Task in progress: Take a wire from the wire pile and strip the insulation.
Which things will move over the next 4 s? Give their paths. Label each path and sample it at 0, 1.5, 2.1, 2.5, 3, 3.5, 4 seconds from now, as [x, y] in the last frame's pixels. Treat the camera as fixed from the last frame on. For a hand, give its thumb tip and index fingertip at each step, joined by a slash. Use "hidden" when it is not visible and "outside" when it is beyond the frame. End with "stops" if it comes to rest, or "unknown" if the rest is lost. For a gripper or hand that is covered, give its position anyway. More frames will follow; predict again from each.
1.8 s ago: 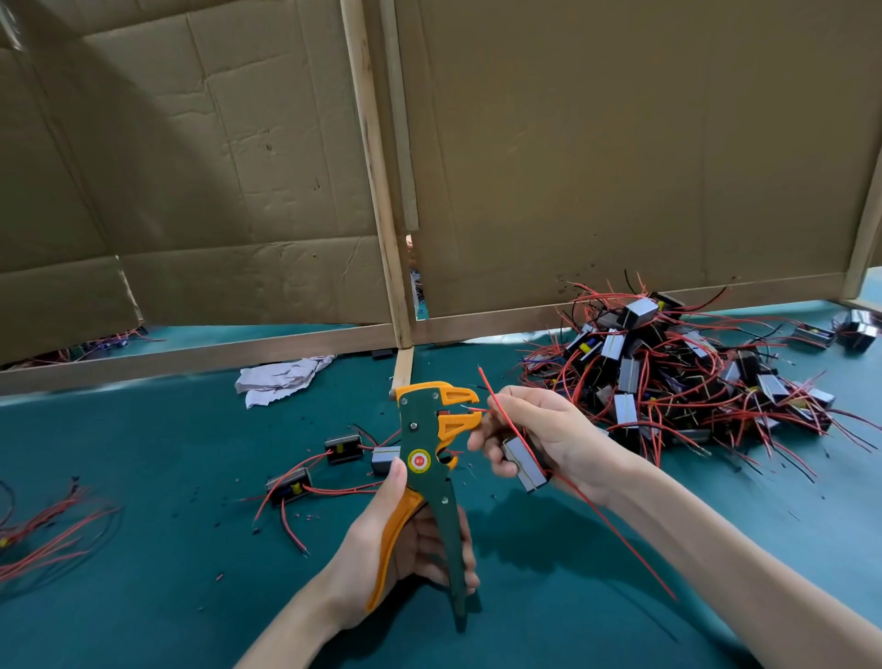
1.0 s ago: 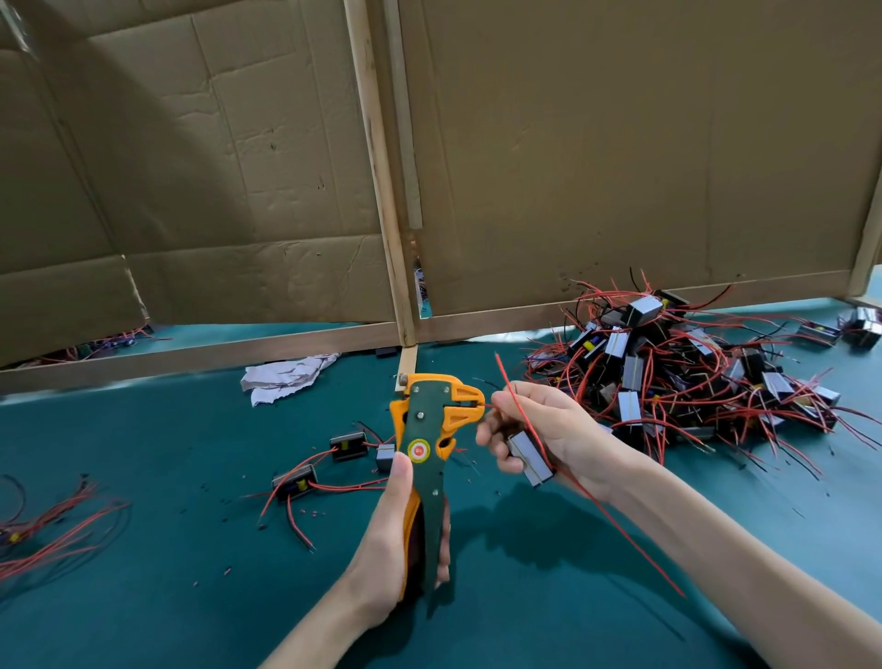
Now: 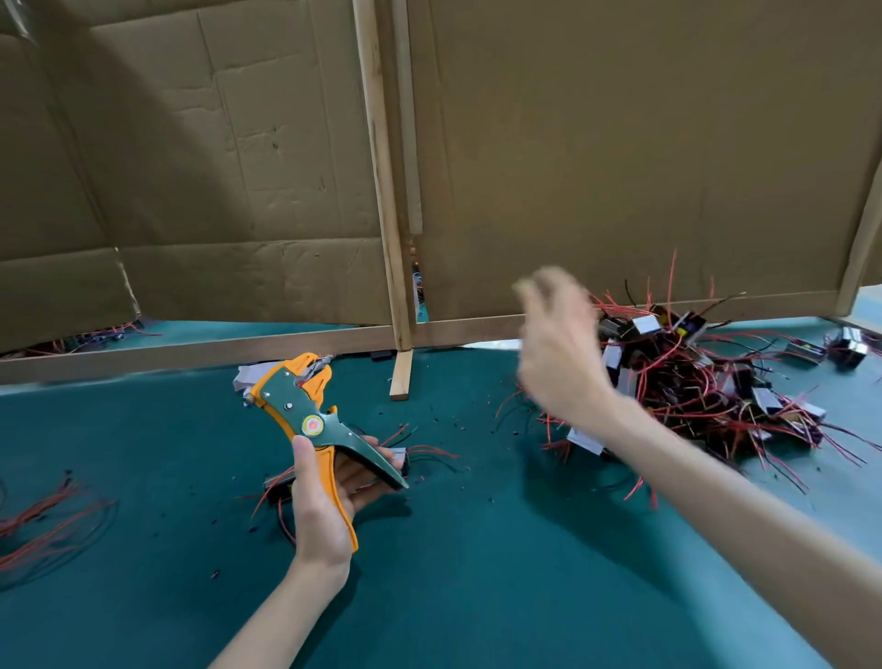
green and orange wire stripper: [314, 426] [326, 427] [437, 465] [435, 469] [426, 465] [432, 464] [439, 472]
small module with red wires: [395, 458] [484, 478] [550, 500] [545, 503] [542, 504] [554, 473] [550, 490]
left hand: [306, 436]/[379, 446] [319, 437]/[389, 451] [428, 468]/[478, 527] [432, 464]/[473, 534] [409, 477]/[461, 561] [416, 465]/[492, 538] [422, 473]/[498, 554]
right hand: [537, 339]/[527, 291] [456, 442]/[453, 457] [516, 417]/[543, 443] [514, 416]/[544, 446] [507, 416]/[535, 445] [517, 396]/[531, 432] [515, 403]/[540, 428]

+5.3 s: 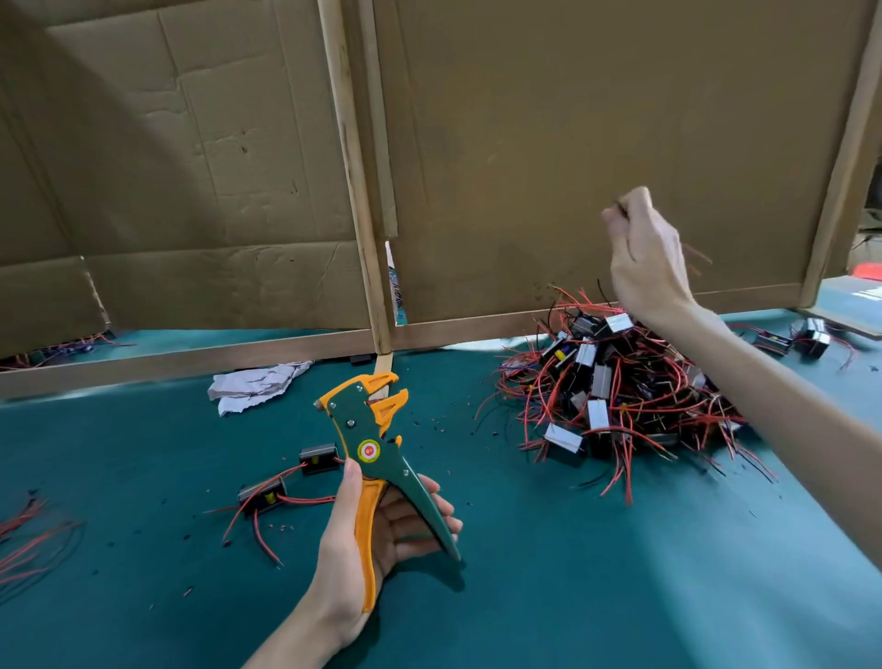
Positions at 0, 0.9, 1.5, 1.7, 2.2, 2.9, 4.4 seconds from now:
green and orange wire stripper: [369, 451] [275, 440] [279, 439] [281, 439] [288, 438] [281, 439] [393, 464]
small module with red wires: [318, 459] [390, 453] [436, 449] [442, 448] [484, 487] [484, 489] [518, 491]
left hand: [359, 461]/[440, 498] [259, 452]/[336, 445] [266, 453]/[341, 447] [269, 453]/[345, 448] [274, 454]/[350, 449] [270, 454]/[346, 451] [377, 460]/[446, 533]
right hand: [615, 209]/[618, 227] [347, 456]/[349, 448] [452, 393]/[453, 387] [467, 392]/[465, 391] [478, 409]/[468, 412] [443, 437]/[474, 412] [476, 418]/[490, 436]

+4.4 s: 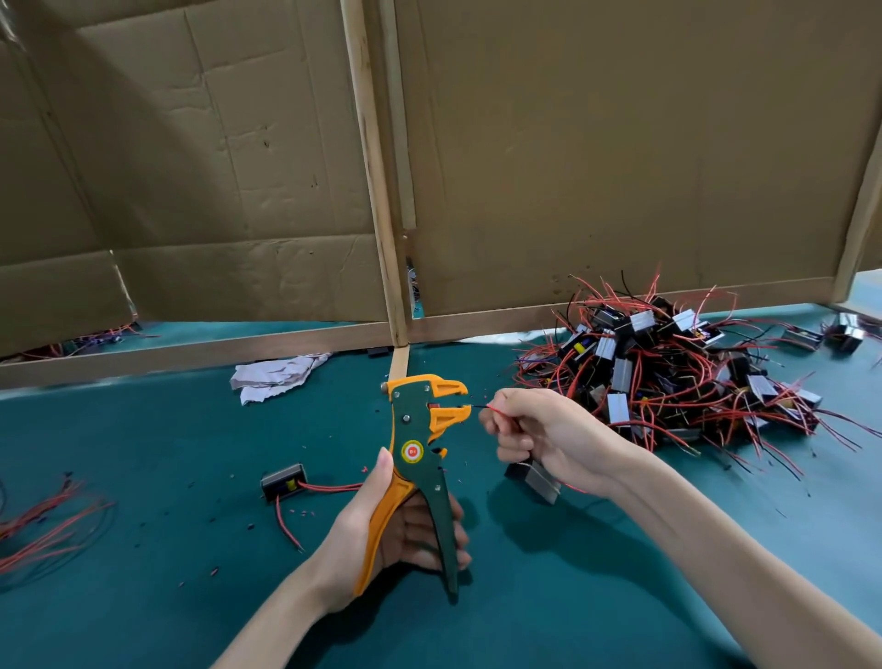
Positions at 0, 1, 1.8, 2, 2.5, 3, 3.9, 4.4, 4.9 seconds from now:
green and orange wire stripper: [412, 452] [412, 452] [421, 460] [419, 460] [405, 446] [380, 436] stops
small module with red wires: [537, 480] [517, 484] [523, 472] [524, 473] [521, 472] [581, 402] [668, 302] stops
small module with red wires: [284, 481] [284, 481] [284, 481] [284, 481] [284, 481] [284, 481] [275, 491] [369, 342] [517, 461]
left hand: [397, 447]/[464, 522] [392, 452]/[450, 537] [404, 458]/[480, 535] [403, 460]/[469, 543] [382, 451]/[467, 505] [367, 442]/[448, 481] [376, 446]/[431, 466] [363, 433]/[439, 473] [365, 437]/[439, 473]
right hand: [494, 409]/[509, 426] [482, 408]/[503, 427] [491, 393]/[511, 408] [491, 393]/[510, 407] [490, 386]/[506, 405] [620, 205]/[618, 232] [308, 467]/[292, 465] [349, 327]/[338, 328] [501, 436]/[489, 439]

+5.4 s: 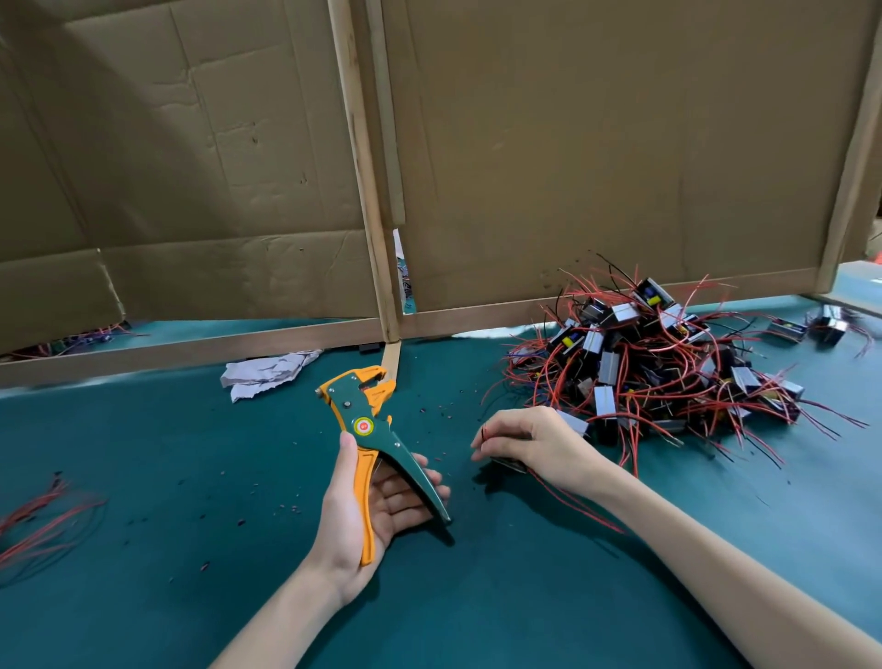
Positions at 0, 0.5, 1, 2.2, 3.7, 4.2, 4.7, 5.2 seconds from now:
green and orange wire stripper: [364, 428] [374, 428] [422, 460] [421, 456] [423, 457] [430, 461] [346, 398] [396, 456]
small module with red wires: [509, 463] [512, 467] [525, 486] [524, 470] [523, 478] [519, 476] [584, 317] hidden
left hand: [353, 432]/[429, 468] [363, 431]/[440, 480] [406, 447]/[469, 520] [402, 458]/[479, 529] [413, 457]/[457, 544] [408, 457]/[486, 537] [360, 412]/[380, 427] [391, 471]/[357, 425]
right hand: [478, 446]/[477, 447] [488, 428]/[483, 442] [504, 422]/[522, 435] [504, 385]/[505, 419] [496, 416]/[492, 434] [496, 409]/[512, 430] [590, 258]/[577, 279] [615, 299]/[641, 260]

